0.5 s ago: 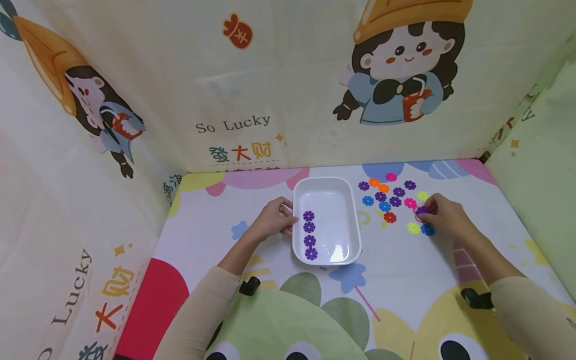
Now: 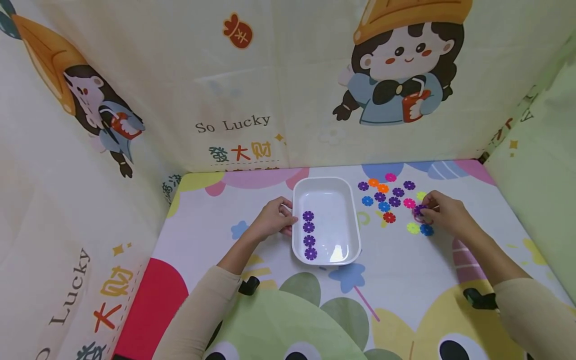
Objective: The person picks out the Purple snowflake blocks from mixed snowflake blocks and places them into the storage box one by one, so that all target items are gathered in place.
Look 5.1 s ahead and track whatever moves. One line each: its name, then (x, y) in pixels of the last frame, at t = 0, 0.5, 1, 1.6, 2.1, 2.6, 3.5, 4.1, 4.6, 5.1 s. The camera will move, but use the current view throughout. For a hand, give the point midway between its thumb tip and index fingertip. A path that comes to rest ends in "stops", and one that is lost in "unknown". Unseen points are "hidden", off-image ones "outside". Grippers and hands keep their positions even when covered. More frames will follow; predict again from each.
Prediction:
purple snowflake block: (419, 210) (405, 205) (373, 204) (337, 217) (326, 230) (322, 243) (323, 250) stops
right hand: (425, 209) (408, 205) (376, 204) (338, 218) (325, 232) (320, 244) (320, 250) (320, 251) (321, 244) (342, 222)

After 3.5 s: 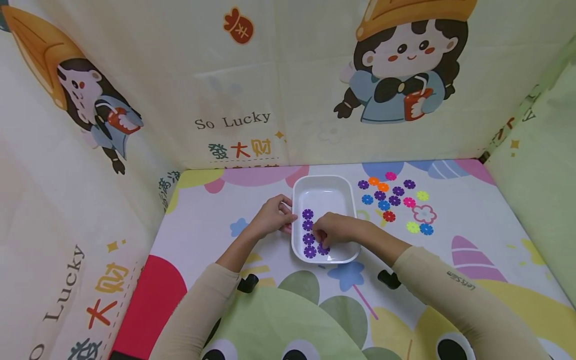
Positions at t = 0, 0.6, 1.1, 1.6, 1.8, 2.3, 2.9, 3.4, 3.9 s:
right hand: (320, 249) (320, 250) (321, 242) (342, 221) (355, 213) (389, 201) (396, 201) stops

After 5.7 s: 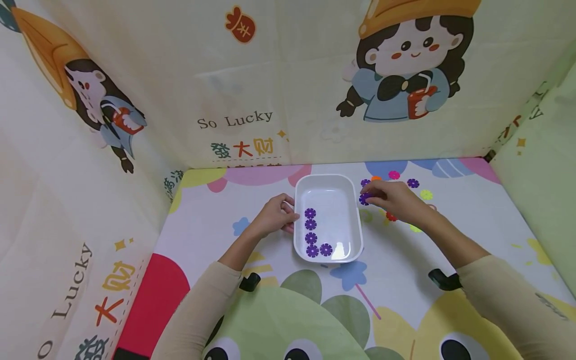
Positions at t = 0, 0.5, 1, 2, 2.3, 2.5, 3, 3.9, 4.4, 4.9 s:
purple snowflake block: (364, 199) (342, 210) (330, 222) (324, 235) stops
right hand: (365, 200) (342, 211) (327, 226) (320, 235) (320, 236) (320, 236) (320, 236) (334, 217) (366, 206) (383, 199)

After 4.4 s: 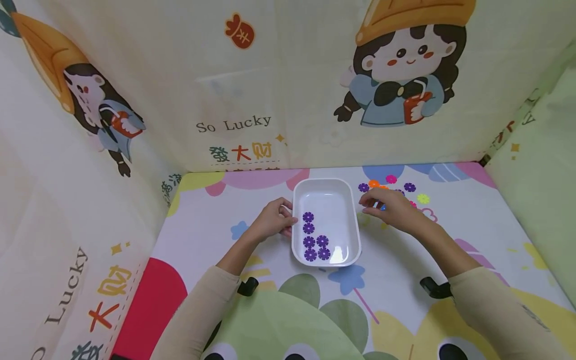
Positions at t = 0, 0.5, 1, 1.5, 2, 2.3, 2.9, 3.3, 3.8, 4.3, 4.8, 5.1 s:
purple snowflake block: (380, 198) (380, 198) (380, 198) (380, 196) (380, 197) (380, 197) (380, 197) (371, 195) (355, 195) (333, 208) (323, 217) (322, 222)
right hand: (363, 210) (380, 202) (379, 199) (379, 199) (379, 199) (380, 198) (380, 198) (373, 195) (355, 195) (333, 208) (321, 219) (318, 223)

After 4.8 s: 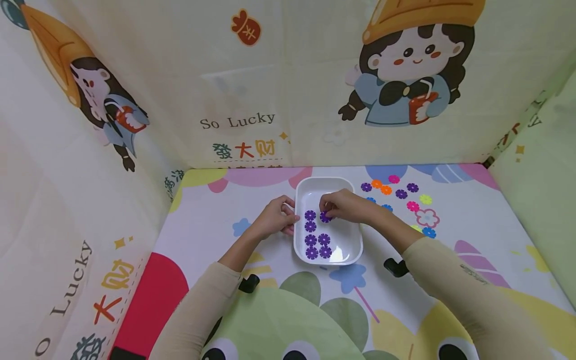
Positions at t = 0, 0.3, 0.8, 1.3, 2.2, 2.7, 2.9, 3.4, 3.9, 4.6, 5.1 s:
purple snowflake block: (326, 216) (324, 221) (324, 225) stops
right hand: (324, 218) (321, 221) (321, 224) (319, 226) (318, 225) (325, 215) (334, 206) (357, 187) (364, 185) stops

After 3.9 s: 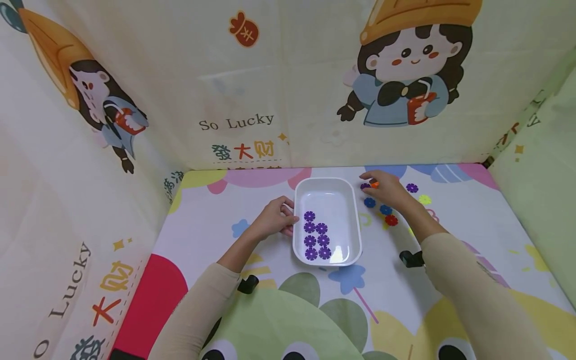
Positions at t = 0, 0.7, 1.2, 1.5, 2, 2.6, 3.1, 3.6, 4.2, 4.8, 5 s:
purple snowflake block: (364, 186) (365, 187) (365, 187) (366, 188) (366, 192) (359, 191) (353, 186) (332, 199) (323, 211) stops
right hand: (363, 185) (364, 187) (365, 188) (366, 189) (367, 191) (360, 191) (354, 187) (332, 199) (321, 211) (320, 215) (320, 216)

